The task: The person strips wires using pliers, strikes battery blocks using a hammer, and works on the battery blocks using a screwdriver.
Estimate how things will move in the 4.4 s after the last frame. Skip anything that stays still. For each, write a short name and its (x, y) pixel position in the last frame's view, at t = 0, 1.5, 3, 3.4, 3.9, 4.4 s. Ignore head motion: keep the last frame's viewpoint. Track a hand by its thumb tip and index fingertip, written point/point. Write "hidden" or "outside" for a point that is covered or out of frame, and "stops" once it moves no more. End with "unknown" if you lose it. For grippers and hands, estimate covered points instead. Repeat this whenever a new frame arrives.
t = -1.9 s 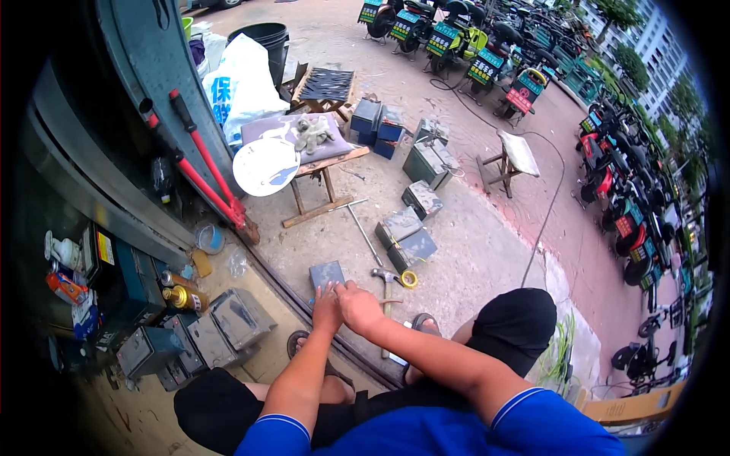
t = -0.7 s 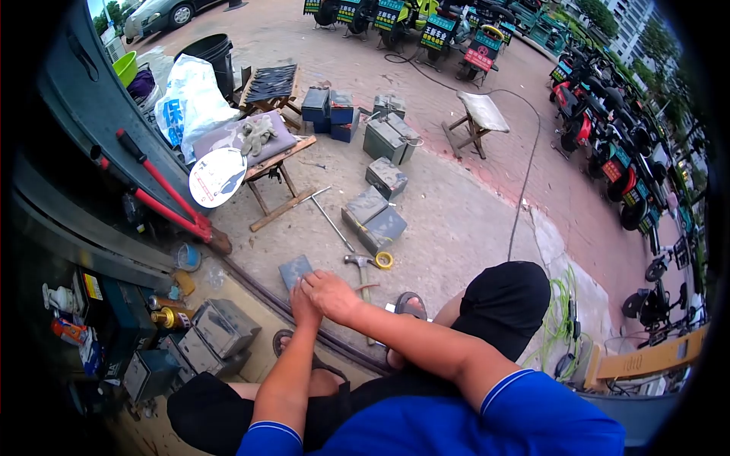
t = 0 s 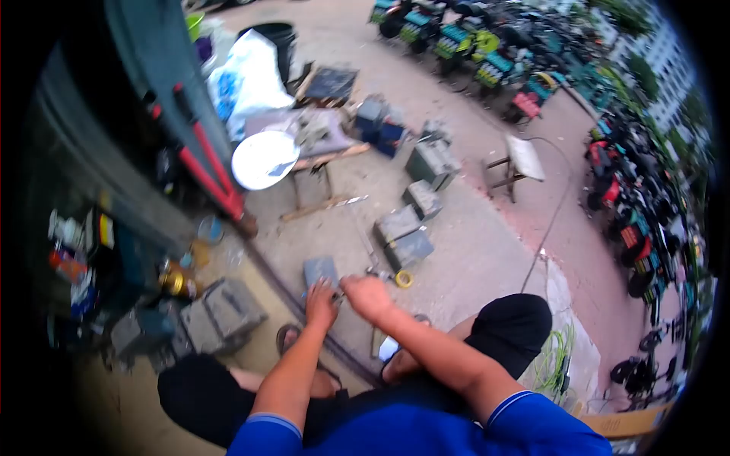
red-handled screwdriver: hidden (336, 292) (350, 286) (337, 298) (333, 296) (316, 300)
left hand: (335, 302)/(337, 292) (334, 300)/(336, 290) (297, 286)/(301, 283) (320, 306)/(307, 299) stops
right hand: (353, 294)/(347, 285) (344, 295)/(341, 292) (355, 285)/(357, 282) (337, 303)/(341, 300) (334, 300)/(339, 298) (320, 304)/(325, 304)

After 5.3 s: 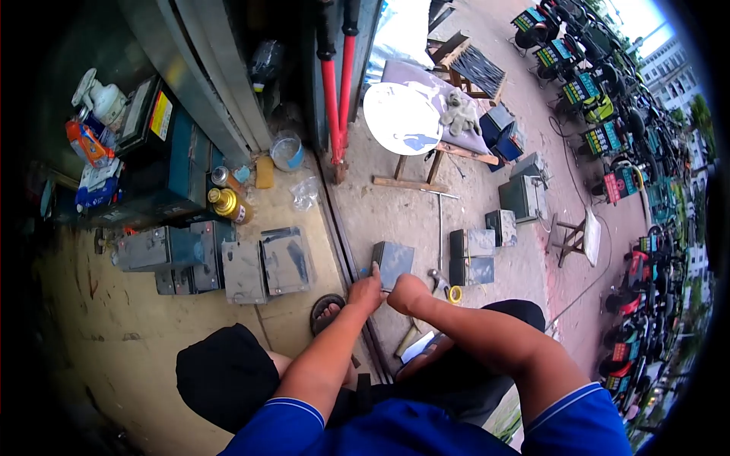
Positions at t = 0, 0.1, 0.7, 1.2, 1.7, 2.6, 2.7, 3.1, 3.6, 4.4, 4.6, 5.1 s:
red-handled screwdriver: (389, 293) (389, 293) hidden hidden hidden hidden hidden hidden hidden (427, 288) (494, 260) (457, 289)
dusty blue-grey battery block: (394, 263) (393, 263) (397, 259) (395, 260) (391, 257) (393, 261) (394, 261) (392, 260) (400, 267) (401, 270) (409, 284) (409, 284)
left hand: (386, 296)/(372, 264) (383, 292)/(371, 261) (382, 290)/(380, 278) (381, 279)/(385, 277) (376, 282)/(375, 270) (376, 280)/(379, 275) (376, 278)/(380, 273) (374, 281)/(376, 272) (388, 291)/(382, 281) (392, 292)/(390, 284) (400, 261)/(402, 261) (435, 254)/(441, 248)
right hand: (384, 295)/(396, 294) (383, 295)/(396, 294) (387, 293)/(388, 285) (394, 301)/(395, 294) (399, 297)/(400, 290) (398, 302)/(396, 298) (397, 301)/(396, 297) (393, 302)/(391, 296) (401, 308)/(400, 300) (430, 291)/(431, 282) (506, 258)/(491, 260) (460, 275)/(457, 274)

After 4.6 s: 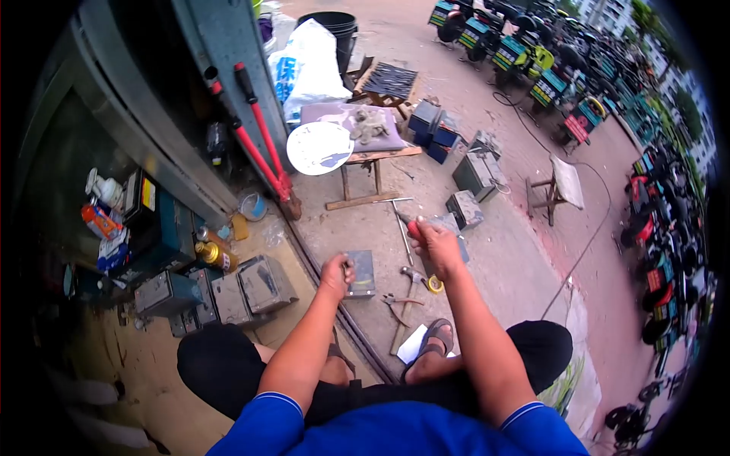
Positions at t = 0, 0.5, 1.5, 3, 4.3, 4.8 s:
red-handled screwdriver: (411, 227) (402, 267) (425, 262) (531, 221) (530, 227) (527, 229)
left hand: (348, 259)/(351, 260) (371, 243)/(376, 236) (394, 207)/(395, 212) (383, 290)/(384, 258) (365, 298)/(376, 265) (364, 299)/(376, 266)
right hand: (417, 220)/(412, 229) (399, 254)/(398, 255) (412, 264)/(412, 262) (526, 221)/(521, 221) (527, 229)/(523, 224) (523, 232)/(518, 225)

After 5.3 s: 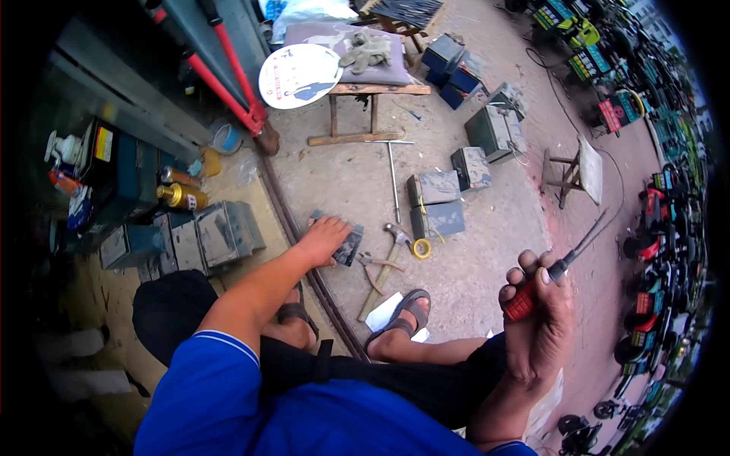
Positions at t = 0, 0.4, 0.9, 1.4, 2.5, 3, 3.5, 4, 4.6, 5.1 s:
red-handled screwdriver: (555, 271) (647, 300) (623, 246) (616, 245) (594, 230) (611, 257) (610, 252) (537, 217) (446, 195) (418, 192)
dusty blue-grey battery block: (336, 237) (335, 217) stops
dark blue-grey battery block: (438, 219) (438, 219) (446, 217) (399, 209) (405, 216) (407, 216) (404, 214) (398, 214) stops
yellow battery link wire: (421, 205) (421, 205) (421, 205) (408, 184) (411, 198) stops
yellow battery lead wire: (440, 237) (440, 237) (438, 225) (391, 180) (395, 193) (396, 196) (391, 185) (382, 186) hidden hidden
left hand: (333, 263)/(351, 228) (376, 243)/(387, 221) (439, 226)/(436, 228) (392, 180)/(385, 191) (399, 217)/(400, 185) (399, 220)/(405, 187) (397, 214)/(397, 183) (395, 205)/(379, 186) (403, 191)/(389, 187) (403, 189)/(393, 184)
right hand: (549, 274)/(544, 257) (640, 299)/(641, 282) (618, 249)/(614, 240) (612, 249)/(610, 244) (600, 229)/(583, 218) (616, 253)/(601, 240) (619, 250)/(600, 235) (530, 228)/(530, 212) (442, 201)/(451, 191) (416, 195)/(421, 191)

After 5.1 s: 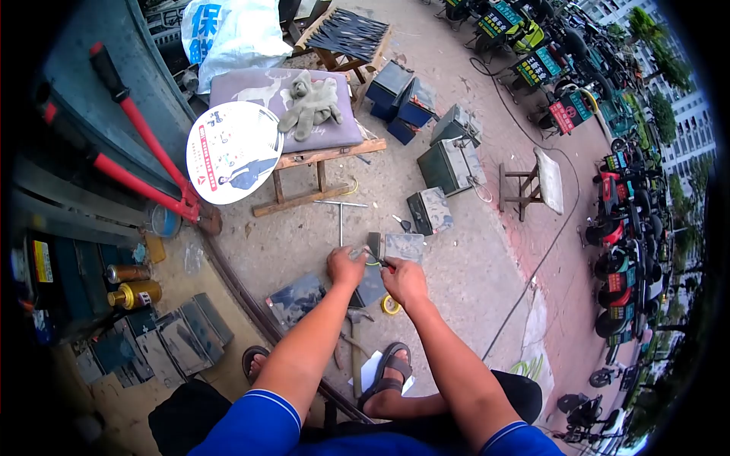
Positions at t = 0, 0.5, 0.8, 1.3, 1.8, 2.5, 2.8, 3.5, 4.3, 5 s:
red-handled screwdriver: (386, 264) (387, 266) (387, 266) (381, 247) (384, 247) (382, 235) (386, 235) (389, 238) (383, 242) (416, 253)
left hand: (365, 255)/(353, 248) (365, 254)/(353, 248) (365, 255)/(353, 249) (365, 257)/(352, 248) (365, 258)/(354, 247) (363, 259)/(353, 245) (371, 250)/(376, 236) (378, 245)/(377, 240) (371, 250)/(371, 244) (359, 259)/(370, 250)
right hand: (384, 270)/(387, 261) (386, 271)/(389, 263) (386, 270)/(387, 262) (387, 252)/(389, 252) (385, 250)/(394, 248) (383, 231)/(387, 218) (388, 235)/(388, 224) (392, 230)/(395, 227) (392, 233)/(392, 225) (421, 253)/(423, 250)

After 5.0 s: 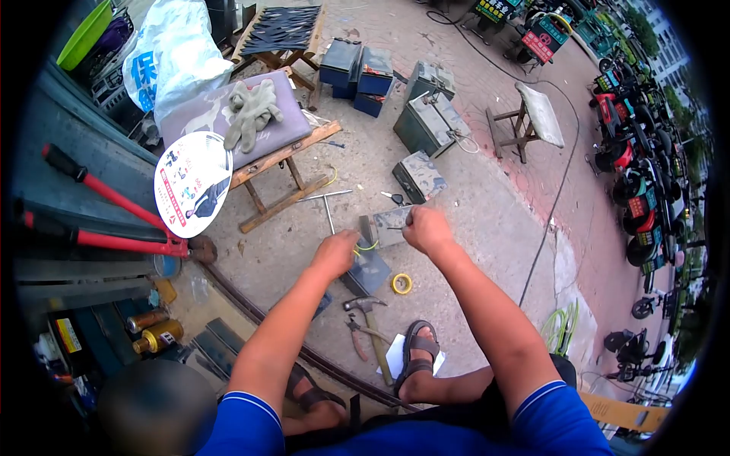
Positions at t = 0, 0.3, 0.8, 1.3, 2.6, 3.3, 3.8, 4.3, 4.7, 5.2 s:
red-handled screwdriver: (404, 228) (399, 240) (395, 243) (385, 248) (367, 238) (371, 236) (372, 232) (372, 234) (381, 235) (378, 232)
dusty light grey battery block: (388, 227) (388, 227) (388, 227) (388, 227) (380, 210) stops
yellow battery link wire: (367, 247) (366, 234) (365, 230) (366, 230) (356, 231) (354, 232) (352, 234) (358, 233) hidden hidden
left hand: (349, 248)/(358, 236) (356, 233)/(355, 229) (356, 228)/(351, 227) (358, 229)/(352, 229) (352, 234)/(349, 231) (348, 233)/(345, 231) (348, 235)/(343, 233) (355, 230)/(355, 225) (362, 238)/(362, 237) (362, 241)/(368, 235)
right hand: (409, 227)/(411, 223) (405, 244)/(404, 239) (402, 248)/(400, 243) (390, 248)/(394, 250) (377, 238)/(378, 237) (381, 240)/(385, 239) (367, 227)/(371, 221) (379, 236)/(375, 224) (387, 235)/(386, 226) (389, 232)/(382, 221)

